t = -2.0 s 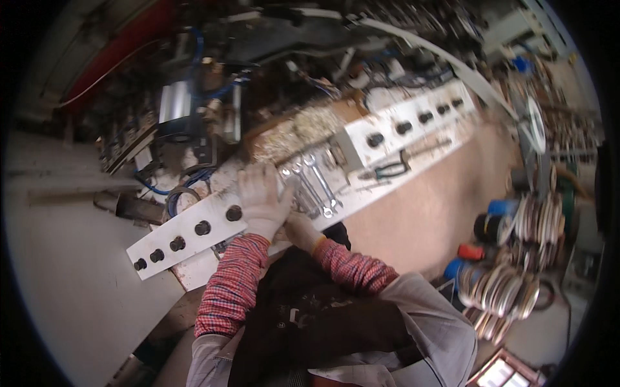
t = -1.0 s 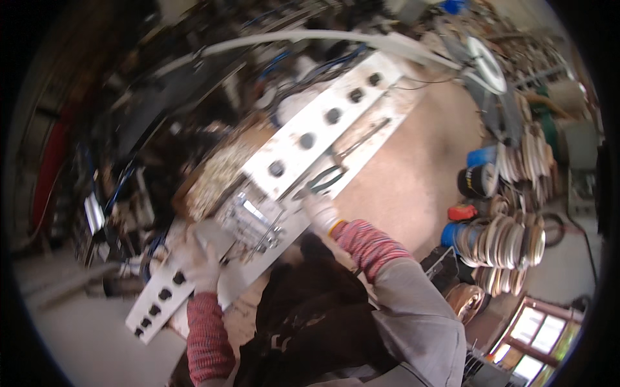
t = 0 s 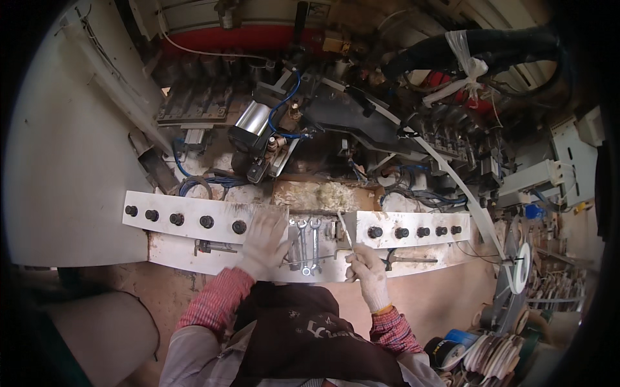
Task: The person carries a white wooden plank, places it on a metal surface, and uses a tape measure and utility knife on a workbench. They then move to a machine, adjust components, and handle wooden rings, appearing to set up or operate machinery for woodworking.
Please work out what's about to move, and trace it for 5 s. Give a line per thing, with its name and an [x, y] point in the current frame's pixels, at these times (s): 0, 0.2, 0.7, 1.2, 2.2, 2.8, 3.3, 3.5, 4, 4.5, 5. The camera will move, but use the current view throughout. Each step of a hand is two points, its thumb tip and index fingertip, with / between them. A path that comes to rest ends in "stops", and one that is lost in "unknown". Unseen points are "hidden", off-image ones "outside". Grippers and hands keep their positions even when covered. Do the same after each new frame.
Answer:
thin metal scraper with white tip: [347, 235] [349, 236] [290, 229] [353, 138] hidden hidden hidden hidden [369, 78] [344, 196] [333, 208]
left hand: [289, 240]/[283, 220] [280, 260]/[274, 241] [306, 221]/[326, 237] [298, 227]/[295, 207] [291, 241]/[285, 218] [291, 238]/[287, 218] [291, 238]/[285, 218] [291, 238]/[284, 217] [289, 239]/[283, 217] [285, 234]/[282, 213] [287, 233]/[282, 211]
right hand: [354, 264]/[351, 249] [346, 268]/[344, 250] [304, 286]/[301, 261] [352, 181]/[352, 165] [332, 97]/[338, 85] [347, 67]/[351, 69] [350, 69]/[353, 70] [351, 68]/[352, 71] [390, 77]/[384, 76] [363, 201]/[354, 202] [345, 211]/[339, 209]

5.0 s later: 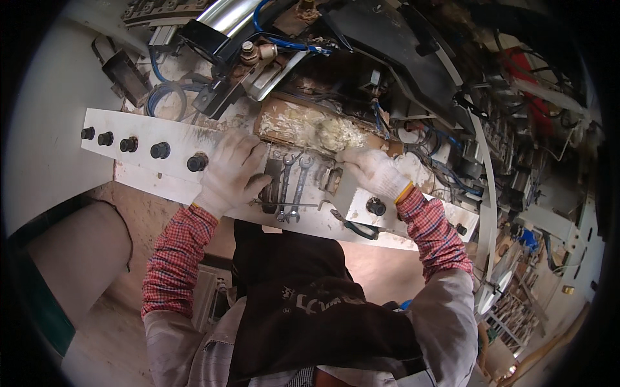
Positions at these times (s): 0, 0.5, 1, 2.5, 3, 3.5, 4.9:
thin metal scraper with white tip: [334, 155] [331, 151] [339, 153] hidden hidden [391, 158] hidden
left hand: [264, 177]/[263, 147] [275, 119]/[257, 115] [257, 114]/[248, 111] [247, 106]/[239, 104] [250, 106]/[241, 102] [260, 118]/[249, 109] [270, 193]/[265, 163]
right hand: [348, 163]/[342, 157] [344, 156]/[346, 156] [356, 160]/[359, 159] [345, 154]/[352, 151] [353, 160]/[358, 165] [403, 212]/[395, 193] [383, 2]/outside

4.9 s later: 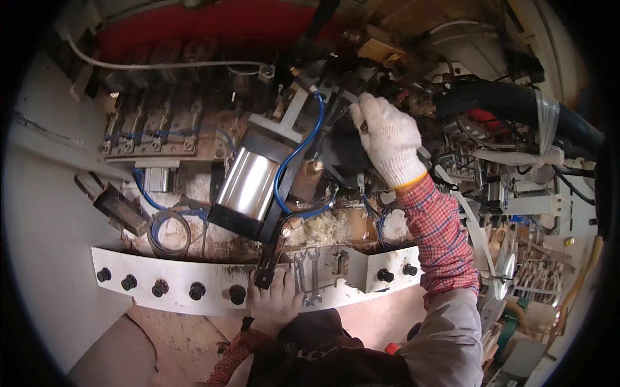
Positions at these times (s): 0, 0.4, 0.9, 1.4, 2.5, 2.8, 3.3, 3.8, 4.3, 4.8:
thin metal scraper with white tip: hidden hidden hidden hidden hidden [412, 109] [371, 248] [354, 241] [341, 236] [331, 247]
left hand: [299, 294]/[289, 274] [301, 291]/[291, 272] [305, 293]/[294, 273] [302, 290]/[292, 272] [299, 290]/[289, 273] [299, 288]/[290, 271] [297, 287]/[285, 271] [263, 239]/[244, 224] [247, 219]/[241, 224] [223, 223]/[222, 222]
right hand: [358, 111]/[367, 104] [359, 93]/[368, 86] [367, 71]/[375, 74] [372, 75]/[372, 80] [388, 79]/[380, 88] [442, 115]/[424, 116] [387, 263]/[380, 260] [343, 241]/[352, 234] [324, 241]/[335, 235] [313, 254]/[322, 249]

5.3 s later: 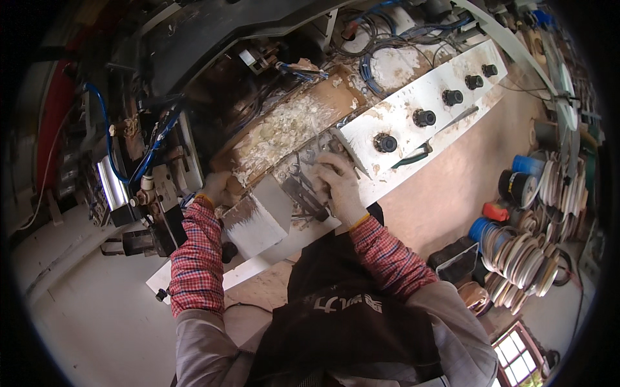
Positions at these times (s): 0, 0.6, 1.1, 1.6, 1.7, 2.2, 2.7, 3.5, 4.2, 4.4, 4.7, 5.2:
thin metal scraper with white tip: [318, 142] [321, 130] [311, 145] [316, 121] [315, 121] [314, 121] [318, 141] [321, 123] [347, 178] [342, 172] [341, 169] [353, 160]
left hand: [234, 173]/[235, 174] [238, 189]/[237, 174] [237, 186]/[235, 174] [239, 190]/[237, 175] [237, 182]/[237, 175] [238, 175]/[240, 175] [242, 174]/[242, 175] [236, 189]/[242, 173] [228, 170]/[219, 166] [246, 244]/[242, 238] [278, 224]/[292, 219] [280, 211]/[289, 211]
right hand: [320, 170]/[316, 161] [317, 142]/[311, 149] [305, 163]/[303, 173] [315, 140]/[313, 150] [312, 140]/[309, 150] [319, 141]/[316, 151] [318, 162]/[318, 167] [313, 149]/[315, 156] [357, 196]/[358, 208] [357, 190]/[361, 202] [368, 191]/[370, 191] [375, 185]/[375, 185]

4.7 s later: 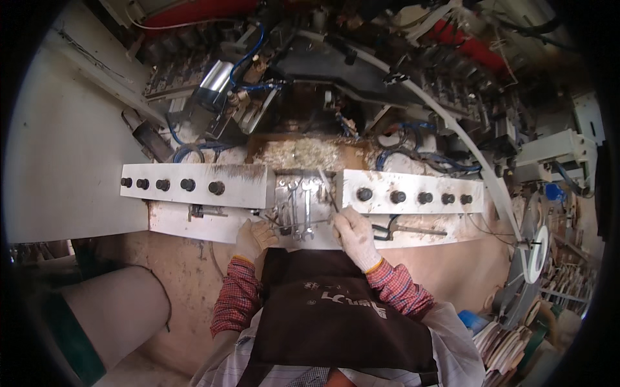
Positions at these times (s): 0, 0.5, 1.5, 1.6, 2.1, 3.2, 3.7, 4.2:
thin metal scraper with white tip: [329, 193] [340, 195] [334, 189] [337, 186] [338, 185] [334, 184] [284, 184] [266, 167]
left hand: [249, 217]/[262, 219] [257, 209]/[264, 213] [262, 210]/[259, 212] [263, 210]/[258, 213] [266, 208]/[262, 217] [260, 208]/[266, 212] [279, 207]/[294, 205] [278, 168]/[304, 188]
right hand: [338, 218]/[337, 222] [344, 219]/[343, 222] [340, 210]/[339, 220] [342, 209]/[342, 217] [342, 205]/[341, 214] [337, 208]/[337, 207] [299, 216]/[294, 197] [266, 238]/[256, 209]

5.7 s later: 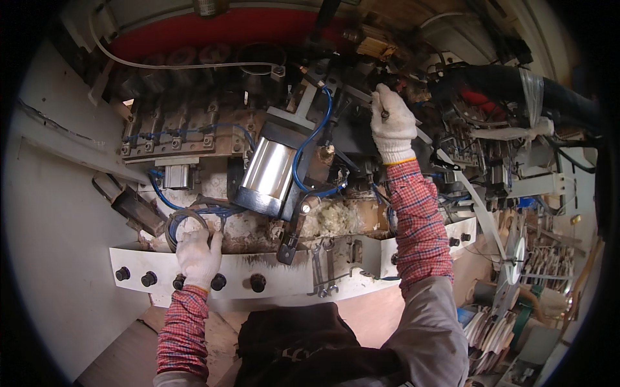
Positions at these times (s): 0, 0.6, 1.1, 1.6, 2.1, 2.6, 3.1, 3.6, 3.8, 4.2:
thin metal scraper with white tip: hidden hidden hidden hidden [396, 81] [375, 233] [345, 233] [343, 236] [341, 234] [357, 260]
left hand: [217, 235]/[207, 237] [218, 238]/[207, 238] [219, 237]/[208, 238] [219, 237]/[209, 240] [220, 237]/[208, 237] [214, 232]/[202, 234] [207, 231]/[197, 233] [196, 235]/[178, 243] [203, 230]/[182, 239] [209, 229]/[200, 233]
right hand: [373, 94]/[379, 86] [387, 78]/[390, 74] [378, 73]/[381, 72] [378, 69]/[379, 73] [413, 77]/[406, 80] [384, 240]/[375, 235] [353, 244]/[347, 235] [356, 252]/[347, 245] [357, 255]/[349, 249] [379, 279]/[369, 272]

